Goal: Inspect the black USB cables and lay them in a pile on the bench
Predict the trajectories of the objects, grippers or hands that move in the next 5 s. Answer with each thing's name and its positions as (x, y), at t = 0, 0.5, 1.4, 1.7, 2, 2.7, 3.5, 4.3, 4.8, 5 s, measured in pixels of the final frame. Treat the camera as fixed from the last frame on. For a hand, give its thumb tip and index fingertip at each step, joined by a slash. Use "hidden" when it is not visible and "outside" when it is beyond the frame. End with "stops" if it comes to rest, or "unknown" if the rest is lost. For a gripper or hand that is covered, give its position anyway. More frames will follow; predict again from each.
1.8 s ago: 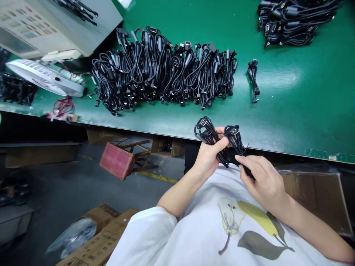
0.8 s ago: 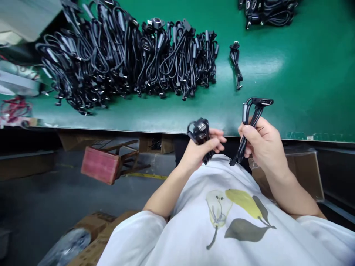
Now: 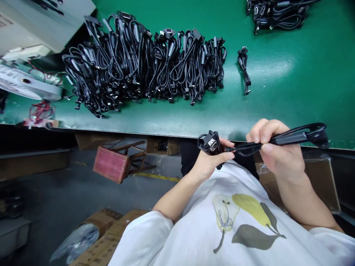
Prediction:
bunch of coiled black USB cables: (211, 146) (207, 139) (212, 137) (210, 134) (220, 126) (239, 131) (251, 118) (236, 99) (321, 27) (323, 27)
coiled black USB cable: (280, 140) (270, 161) (265, 138) (266, 117) hidden hidden hidden hidden hidden hidden
left hand: (236, 154)/(231, 146) (230, 146)/(225, 139) (230, 138)/(229, 135) (227, 133)/(227, 124) (234, 135)/(237, 117) (256, 137)/(246, 123) (268, 111)/(269, 105) (246, 95)/(250, 83) (276, 71)/(271, 60) (270, 79)/(264, 80)
right hand: (262, 146)/(264, 144) (243, 156)/(245, 160) (236, 135)/(239, 134) (251, 120)/(251, 117) (222, 127)/(222, 114) (240, 127)/(241, 130) unknown

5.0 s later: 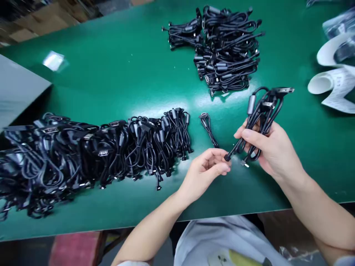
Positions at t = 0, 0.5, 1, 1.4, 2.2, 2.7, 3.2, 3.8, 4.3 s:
bunch of coiled black USB cables: (261, 122) (246, 128) (245, 129) (235, 136) (258, 126) (242, 130) (221, 142) (248, 134) (231, 152)
coiled black USB cable: (209, 130) (209, 130) (209, 130) (209, 130) (209, 130) (209, 130) (205, 143) (220, 140) (211, 150)
left hand: (229, 164)/(226, 158) (228, 163)/(232, 167) (229, 164)/(232, 166) (235, 170)/(231, 173) (222, 158)/(222, 144) (220, 158)/(222, 160) (236, 177)/(237, 179) (199, 149)/(195, 148) (200, 144)/(192, 144)
right hand: (239, 129)/(245, 128) (228, 135)/(238, 133) (228, 134)/(236, 132) (220, 143)/(228, 138) (238, 132)/(239, 131) (225, 137)/(224, 136) (217, 157)/(218, 151) (224, 147)/(228, 147) (218, 161)/(221, 158)

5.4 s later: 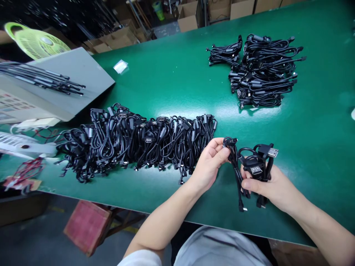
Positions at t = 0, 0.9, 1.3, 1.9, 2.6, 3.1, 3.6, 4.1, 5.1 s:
bunch of coiled black USB cables: (260, 170) (275, 150) (288, 148) (286, 147) (292, 148) (279, 148) (272, 150) (267, 153) (262, 162)
coiled black USB cable: hidden hidden hidden hidden hidden hidden (200, 131) (247, 155) (238, 163)
left hand: (230, 147)/(228, 144) (250, 170)/(244, 160) (262, 190)/(254, 183) (260, 184)/(255, 181) (258, 180)/(256, 178) (257, 178)/(256, 178) (211, 145)/(214, 133) (245, 169)/(243, 163) (232, 153)/(228, 146)
right hand: (238, 180)/(246, 179) (259, 153)/(261, 157) (270, 146)/(272, 151) (271, 144)/(274, 150) (274, 150)/(276, 155) (264, 144)/(261, 148) (256, 147)/(254, 146) (247, 158)/(249, 156) (237, 174)/(240, 166)

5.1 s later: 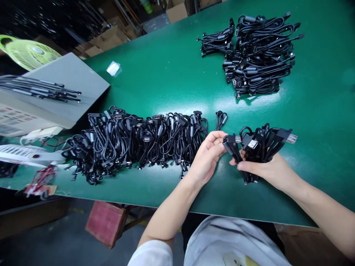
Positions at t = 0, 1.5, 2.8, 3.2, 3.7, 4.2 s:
bunch of coiled black USB cables: (260, 150) (264, 144) (290, 137) (281, 133) (274, 131) (254, 144)
coiled black USB cable: (235, 154) (247, 149) (262, 137) hidden hidden hidden
coiled black USB cable: (220, 123) (220, 123) (220, 123) (223, 126) (236, 134) (237, 137)
left hand: (229, 144)/(225, 138) (242, 154)/(239, 144) (255, 175)/(248, 169) (232, 148)/(229, 135) (225, 144)/(226, 140) (233, 146)/(229, 140)
right hand: (235, 164)/(238, 156) (245, 153)/(246, 145) (263, 148)/(262, 140) (263, 139)/(258, 128) (260, 129)/(260, 127) (238, 155)/(237, 146)

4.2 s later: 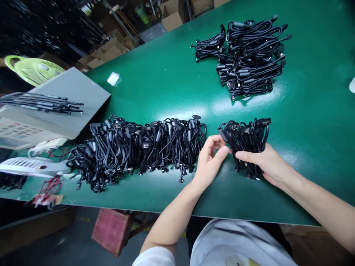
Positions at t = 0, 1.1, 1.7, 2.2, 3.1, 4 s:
bunch of coiled black USB cables: (250, 144) (246, 152) (265, 133) (274, 131) (277, 137) hidden
coiled black USB cable: (229, 139) (227, 150) (253, 131) hidden hidden hidden
left hand: (229, 147)/(224, 142) (222, 142)/(219, 139) (246, 166)/(245, 158) (247, 167)/(246, 165) (243, 162)/(243, 161) (214, 140)/(211, 132)
right hand: (234, 156)/(234, 148) (233, 158)/(228, 151) (251, 137)/(246, 137) (256, 146)/(250, 141) (254, 155)/(251, 147) unknown

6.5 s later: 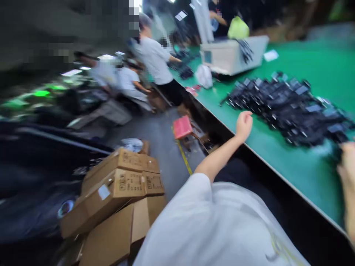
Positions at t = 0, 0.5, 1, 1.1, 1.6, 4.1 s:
coiled black USB cable: hidden (354, 163) outside outside outside outside
left hand: (248, 117)/(251, 115) (250, 122)/(252, 119) (252, 119)/(254, 118) stops

